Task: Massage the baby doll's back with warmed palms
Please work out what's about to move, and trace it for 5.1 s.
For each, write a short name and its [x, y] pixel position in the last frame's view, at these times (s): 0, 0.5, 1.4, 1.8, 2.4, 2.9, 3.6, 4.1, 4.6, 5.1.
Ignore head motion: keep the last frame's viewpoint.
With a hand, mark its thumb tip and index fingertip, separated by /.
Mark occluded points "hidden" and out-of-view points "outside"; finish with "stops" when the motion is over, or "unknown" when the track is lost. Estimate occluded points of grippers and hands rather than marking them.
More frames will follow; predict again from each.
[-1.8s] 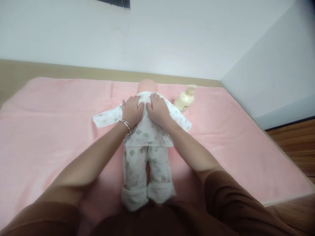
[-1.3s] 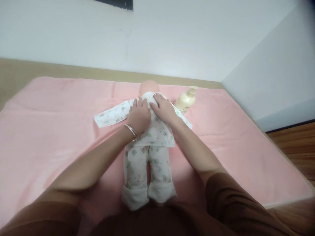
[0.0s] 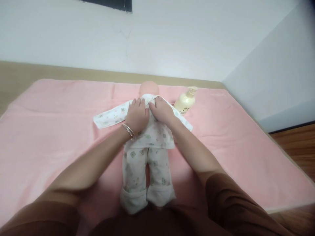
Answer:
left hand: [145, 108]/[144, 103] [142, 102]/[143, 105] [141, 104]/[143, 100] [139, 105]/[142, 100] [134, 110]/[137, 103] [134, 110]/[137, 104] [144, 106]/[143, 102] [143, 103]/[142, 106] [139, 102]/[142, 104] [142, 106]/[144, 105]
right hand: [151, 102]/[153, 101] [148, 109]/[149, 104] [149, 105]/[150, 100] [149, 105]/[151, 97] [149, 105]/[150, 99] [149, 105]/[151, 98] [150, 105]/[154, 105] [148, 111]/[149, 106] [148, 109]/[151, 107] [148, 106]/[152, 103]

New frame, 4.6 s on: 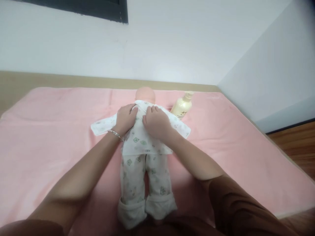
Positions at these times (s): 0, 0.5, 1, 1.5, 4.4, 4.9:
right hand: [145, 115]/[148, 112] [146, 111]/[149, 109] [145, 109]/[150, 104] [146, 110]/[145, 99] unknown

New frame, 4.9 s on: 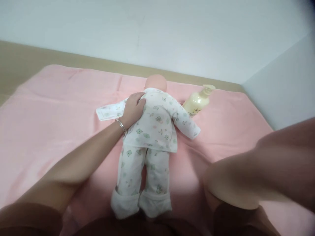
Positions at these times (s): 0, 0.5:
left hand: [145, 98]/[148, 95] [191, 60]/[197, 70]

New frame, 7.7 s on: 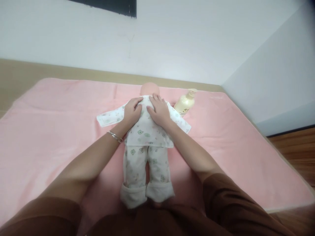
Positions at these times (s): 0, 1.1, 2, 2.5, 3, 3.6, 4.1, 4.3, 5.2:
left hand: [139, 106]/[143, 100] [134, 107]/[140, 102] [136, 106]/[142, 101] [144, 105]/[141, 98] [147, 108]/[146, 101] [143, 104]/[144, 101] [145, 107]/[146, 111] [143, 103]/[143, 109] [145, 103]/[145, 103]
right hand: [148, 107]/[149, 98] [141, 116]/[138, 106] [142, 113]/[141, 103] [148, 112]/[151, 103] [153, 104]/[156, 100] [150, 104]/[155, 96] [150, 108]/[154, 100] [147, 115]/[149, 104] [151, 106]/[152, 100]

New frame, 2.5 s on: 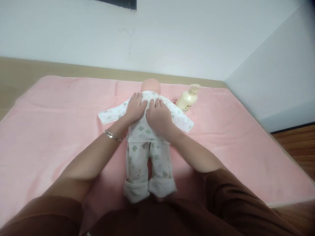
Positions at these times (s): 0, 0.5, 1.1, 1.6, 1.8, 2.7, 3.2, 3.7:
left hand: [145, 101]/[142, 94] [148, 105]/[148, 98] [144, 101]/[145, 98] [147, 103]/[147, 108] [145, 99]/[145, 106] [146, 100]/[146, 100] [148, 106]/[151, 109] [149, 104]/[150, 105]
right hand: [149, 109]/[153, 99] [154, 101]/[157, 97] [151, 101]/[157, 93] [152, 104]/[156, 96] [148, 111]/[150, 100] [152, 102]/[153, 97] [153, 102]/[155, 98] [154, 103]/[154, 104]

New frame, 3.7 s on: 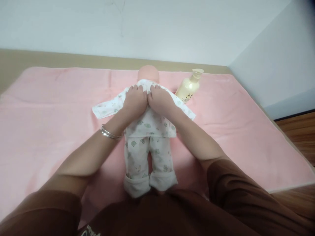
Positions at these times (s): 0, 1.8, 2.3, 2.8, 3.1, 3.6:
left hand: [145, 95]/[147, 96] [137, 74]/[144, 74] [131, 67]/[146, 70] [142, 59]/[157, 49] [166, 68]/[176, 70] [170, 68]/[183, 71]
right hand: [151, 93]/[151, 94] [144, 98]/[140, 87] unknown

